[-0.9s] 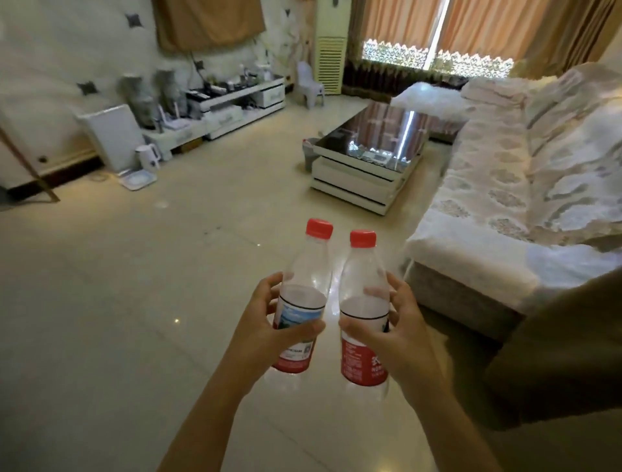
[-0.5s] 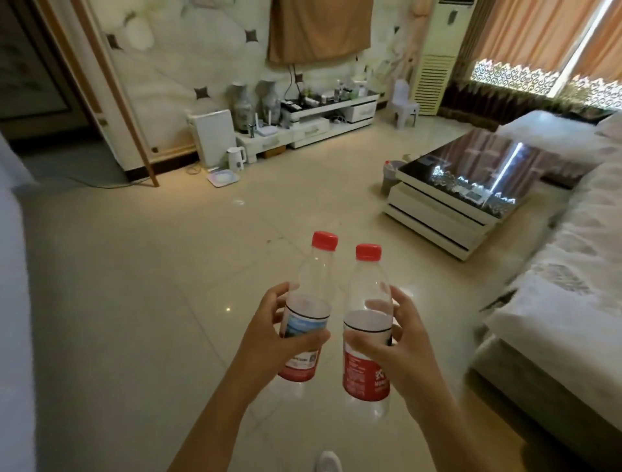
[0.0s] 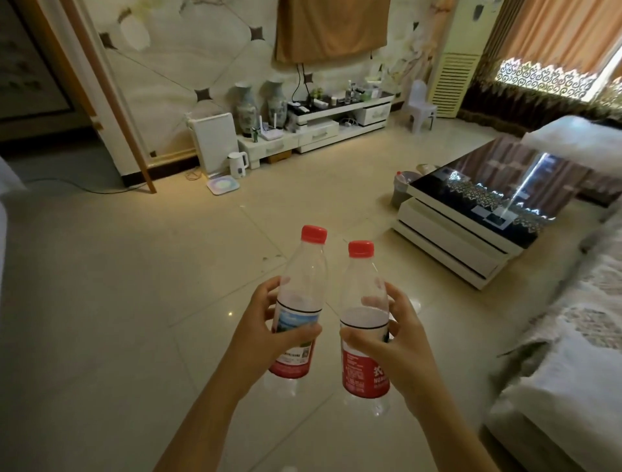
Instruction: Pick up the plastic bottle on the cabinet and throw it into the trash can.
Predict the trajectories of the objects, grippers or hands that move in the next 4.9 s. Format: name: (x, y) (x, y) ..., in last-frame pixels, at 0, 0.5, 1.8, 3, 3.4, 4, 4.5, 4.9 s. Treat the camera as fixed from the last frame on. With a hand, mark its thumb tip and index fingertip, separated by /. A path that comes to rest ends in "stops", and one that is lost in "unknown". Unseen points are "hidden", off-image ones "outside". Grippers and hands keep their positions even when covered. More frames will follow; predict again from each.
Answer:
clear plastic bottle with red cap: (298, 312) (327, 184) (313, 87) (332, 61) (358, 56) (403, 60) (440, 64) (449, 73)
clear plastic bottle with red cap: (364, 328) (368, 195) (335, 90) (349, 65) (370, 64) (409, 67) (433, 69) (438, 77)
left hand: (316, 329)/(291, 278) (338, 190)/(324, 168) (318, 88)/(309, 79) (335, 62)/(332, 58) (359, 58)/(361, 54) (402, 60)/(408, 59) (437, 64)/(447, 64) (446, 73)/(457, 73)
right hand: (343, 332)/(375, 282) (355, 196)/(377, 172) (329, 88)/(338, 81) (345, 63)/(354, 60) (366, 63)/(378, 60) (406, 65)/(418, 64) (433, 69)/(444, 67) (439, 75)/(447, 77)

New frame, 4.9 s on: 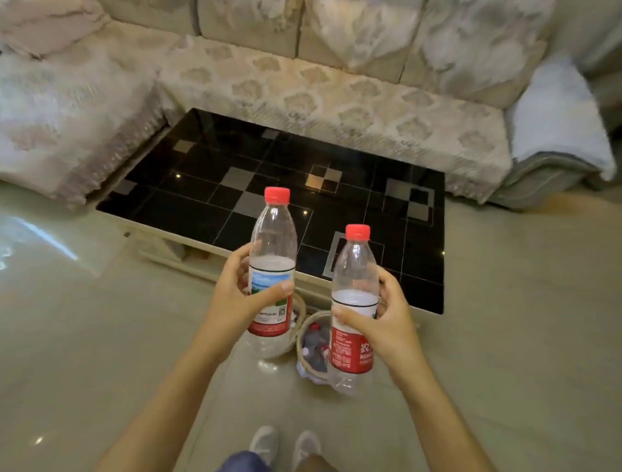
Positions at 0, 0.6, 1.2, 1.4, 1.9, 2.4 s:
clear plastic bottle with red cap: (272, 274) (326, 300) (322, 330) (320, 341) (320, 336) (314, 345)
clear plastic bottle with red cap: (354, 309) (370, 309) (349, 332) (343, 338) (338, 336) (331, 343)
left hand: (290, 288)/(263, 244) (334, 309)/(323, 286) (329, 343)/(321, 320) (330, 351)/(320, 333) (329, 341)/(323, 328) (314, 361)/(312, 344)
right hand: (334, 310)/(364, 263) (359, 309)/(382, 291) (337, 335)/(357, 326) (336, 340)/(349, 332) (331, 337)/(340, 331) (322, 356)/(335, 346)

